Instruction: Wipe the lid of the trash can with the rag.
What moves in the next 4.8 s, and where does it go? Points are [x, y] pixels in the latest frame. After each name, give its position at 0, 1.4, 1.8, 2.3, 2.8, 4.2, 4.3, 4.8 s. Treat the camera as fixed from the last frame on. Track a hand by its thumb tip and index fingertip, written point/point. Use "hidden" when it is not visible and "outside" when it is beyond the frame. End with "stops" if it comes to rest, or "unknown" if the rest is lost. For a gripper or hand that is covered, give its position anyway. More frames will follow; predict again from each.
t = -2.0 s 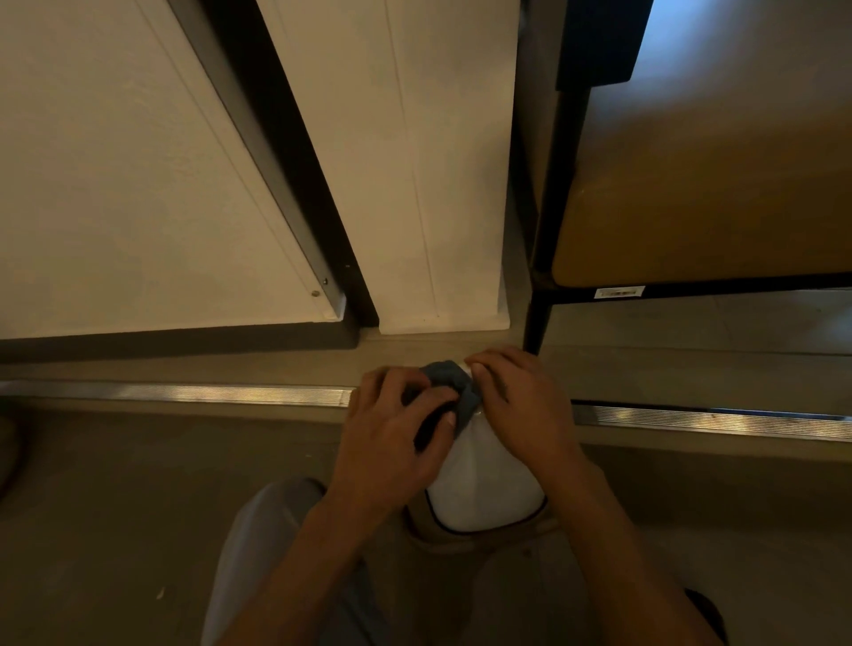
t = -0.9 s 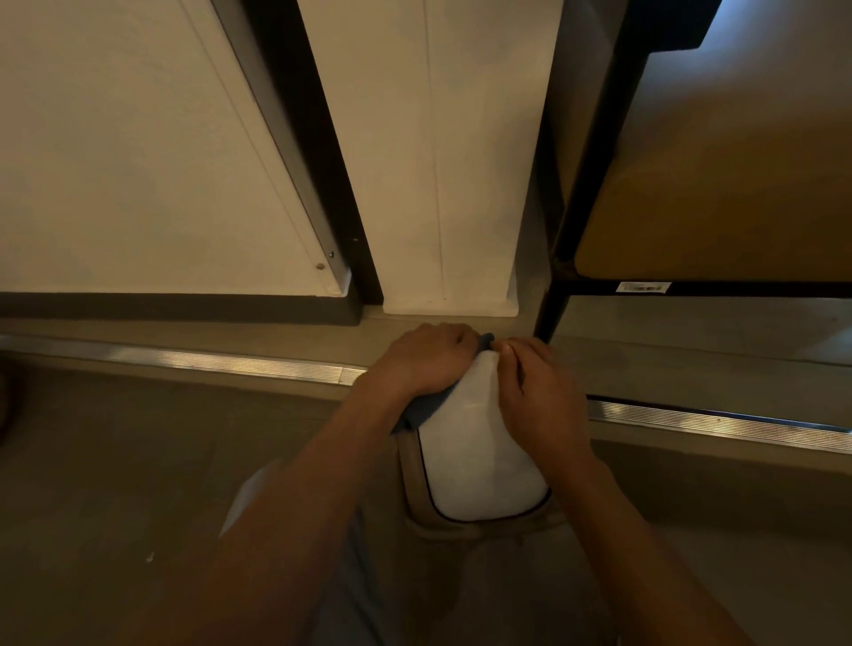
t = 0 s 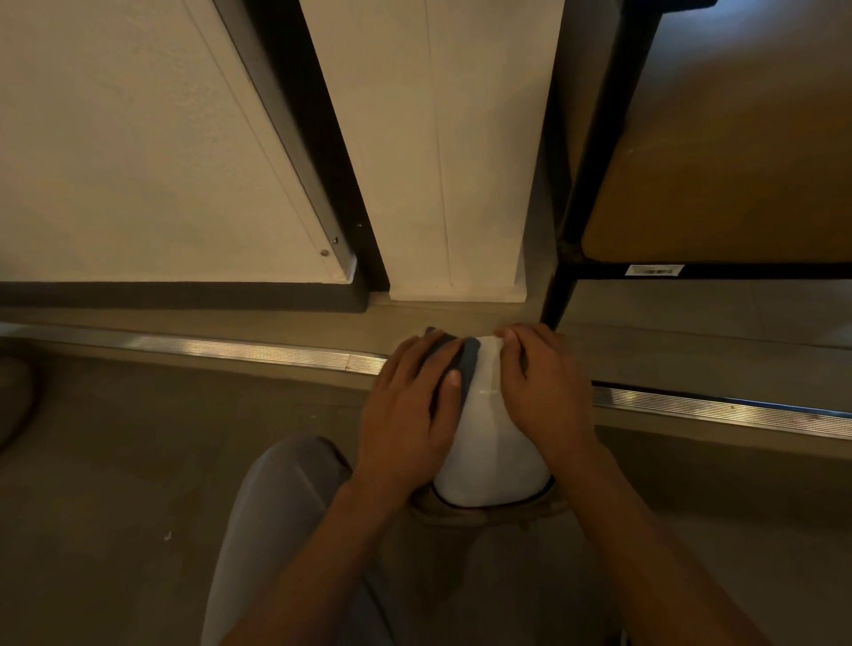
blue rag: [457, 360] [426, 413] [433, 384] [439, 377] [435, 367] [414, 358] [411, 376] [411, 395]
left hand: [452, 371]/[453, 341] [410, 371]/[401, 345] [438, 380]/[433, 339] [473, 315]/[477, 336] [475, 315]/[480, 327] [414, 369]/[401, 341] [418, 387]/[394, 355] [433, 415]/[401, 369]
right hand: [512, 337]/[500, 337] [492, 339]/[496, 337] [491, 338]/[497, 334] [516, 335]/[508, 340] stops

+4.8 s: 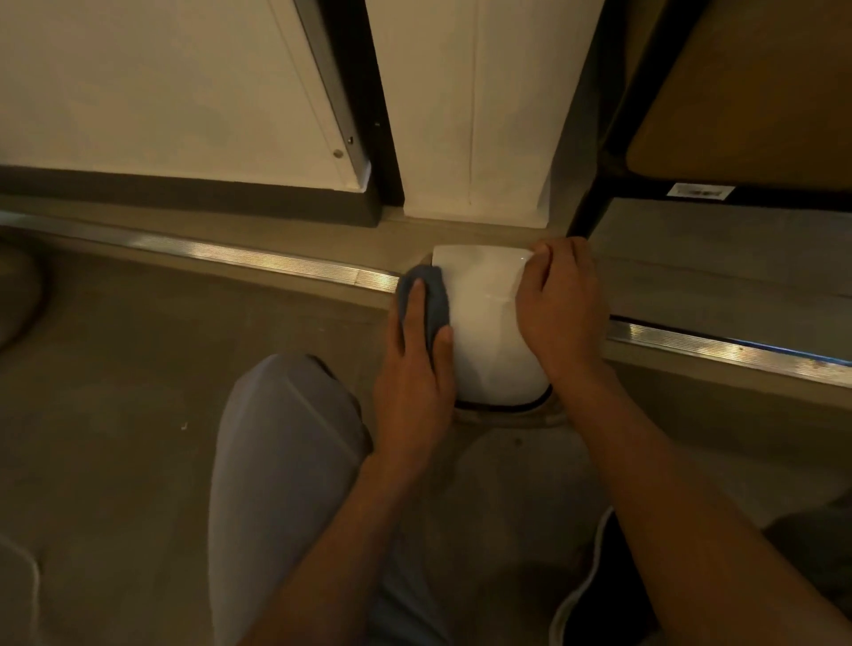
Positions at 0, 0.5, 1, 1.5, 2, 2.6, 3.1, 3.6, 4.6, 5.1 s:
blue rag: [427, 304] [450, 254] [450, 297] [455, 298] [439, 271] [401, 349] [397, 370] [468, 390] [462, 399] [469, 391]
left hand: [448, 326]/[418, 278] [459, 269]/[465, 236] [466, 353]/[478, 322] [472, 338]/[471, 293] [438, 252]/[437, 225] [417, 362]/[380, 345] [428, 385]/[391, 367] [513, 405]/[491, 375] [491, 414]/[451, 390] [524, 405]/[500, 371]
right hand: [545, 249]/[537, 258] [545, 251]/[535, 256] [545, 248]/[536, 256] [538, 247]/[536, 256] [503, 255]/[483, 239] [472, 268]/[469, 236] [466, 268]/[464, 235] stops

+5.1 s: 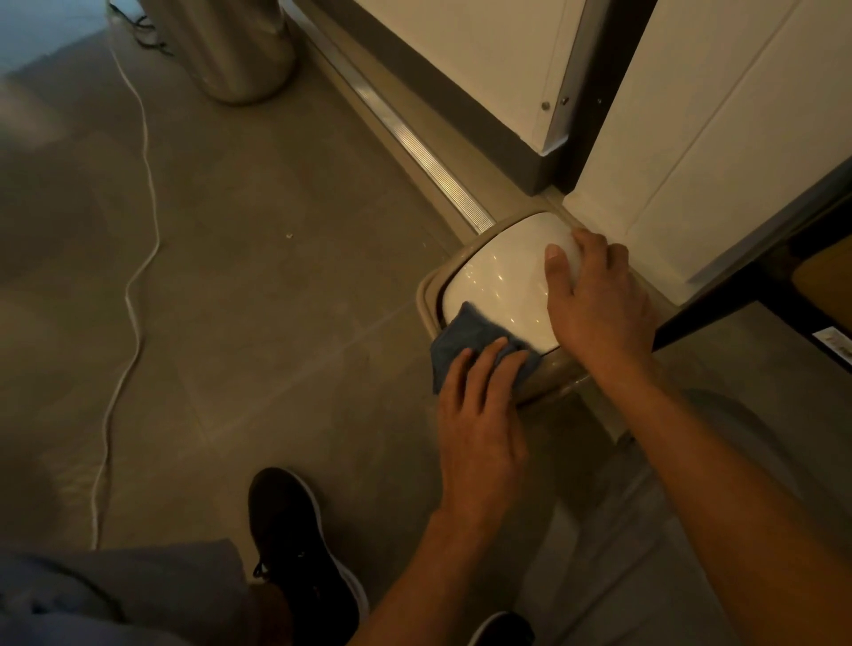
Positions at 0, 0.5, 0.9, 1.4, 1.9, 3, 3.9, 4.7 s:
blue rag: [475, 346] [450, 358] [414, 288] [439, 295] [442, 318] [448, 342] [492, 381] [507, 375]
left hand: [506, 393]/[512, 354] [419, 352]/[424, 320] [408, 303]/[394, 270] [436, 307]/[416, 281] [444, 340]/[434, 313] [441, 358]/[436, 333] [492, 424]/[495, 384] [503, 413]/[517, 379]

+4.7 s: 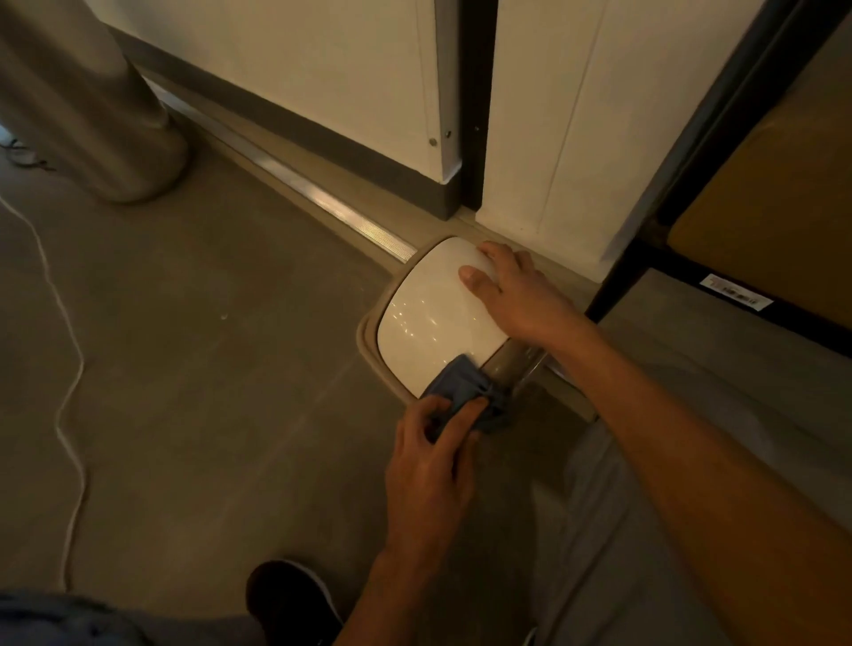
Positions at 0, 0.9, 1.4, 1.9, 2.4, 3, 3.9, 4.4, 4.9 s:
blue rag: [465, 394] [547, 380] [610, 376] [517, 380] [530, 304] [546, 291] [523, 301] [514, 263] [507, 259]
left hand: [472, 432]/[475, 396] [568, 409]/[560, 331] [468, 237]/[478, 227] [464, 259]/[491, 261] [456, 263]/[476, 254] stops
right hand: [465, 265]/[479, 242] [570, 361]/[553, 351] [585, 365]/[583, 383] [463, 378]/[527, 371] [518, 312]/[536, 290] [539, 293]/[543, 285] [501, 328]/[520, 294] [515, 261]/[502, 264] [506, 252]/[503, 267]

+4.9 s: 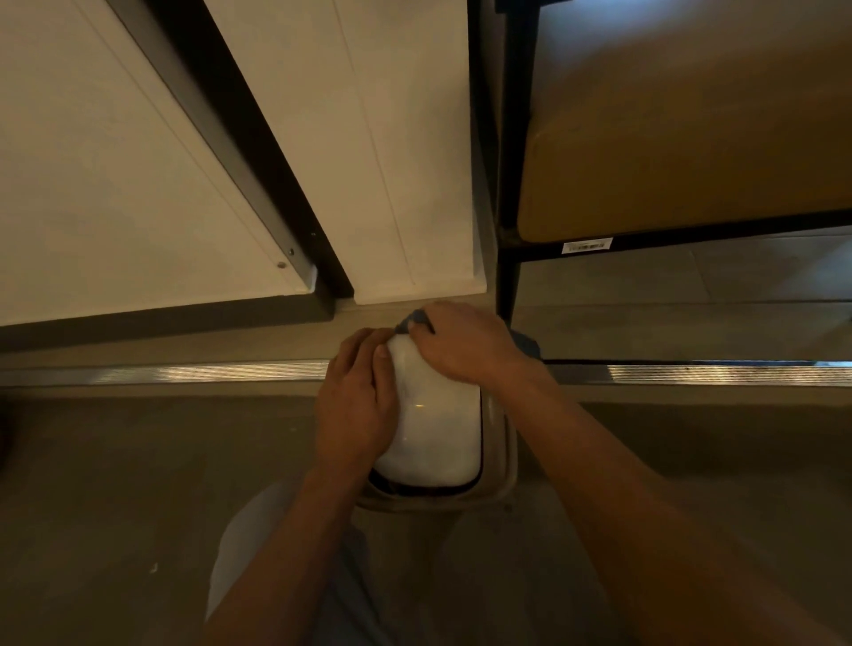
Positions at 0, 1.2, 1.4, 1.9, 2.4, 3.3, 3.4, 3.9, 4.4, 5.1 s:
blue rag: [417, 321] [411, 318] [401, 341] [365, 389] [393, 346] [412, 326] [412, 348] [383, 327] [349, 339] [355, 333]
left hand: [381, 349]/[389, 331] [355, 339]/[368, 319] [301, 322]/[333, 294] [349, 322]/[331, 304] [395, 370]/[377, 322] [409, 323]/[407, 304] [413, 359]/[405, 325] [382, 314]/[388, 323] [355, 328]/[367, 344] [360, 323]/[369, 338]
right hand: [414, 317]/[417, 329] [407, 257]/[400, 293] [395, 241]/[387, 273] [378, 292]/[372, 275] [453, 344]/[448, 329] [461, 336]/[447, 335] stops

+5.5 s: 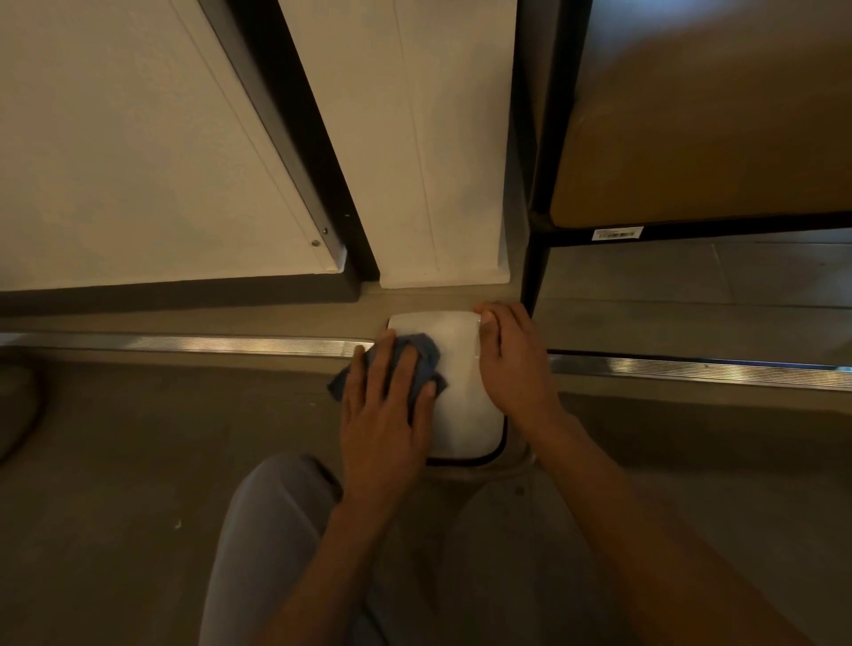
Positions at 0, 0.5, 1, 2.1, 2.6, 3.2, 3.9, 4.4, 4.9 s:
blue rag: [399, 366] [408, 328] [433, 344] [380, 383] [430, 324] [403, 324] [414, 301] [364, 336] [430, 299]
left hand: [431, 388]/[410, 345] [419, 332]/[394, 306] [452, 349]/[416, 310] [396, 384]/[372, 353] [438, 328]/[428, 310] [409, 326]/[399, 310] [419, 296]/[423, 302] [457, 289]/[447, 310] [431, 293]/[431, 309]

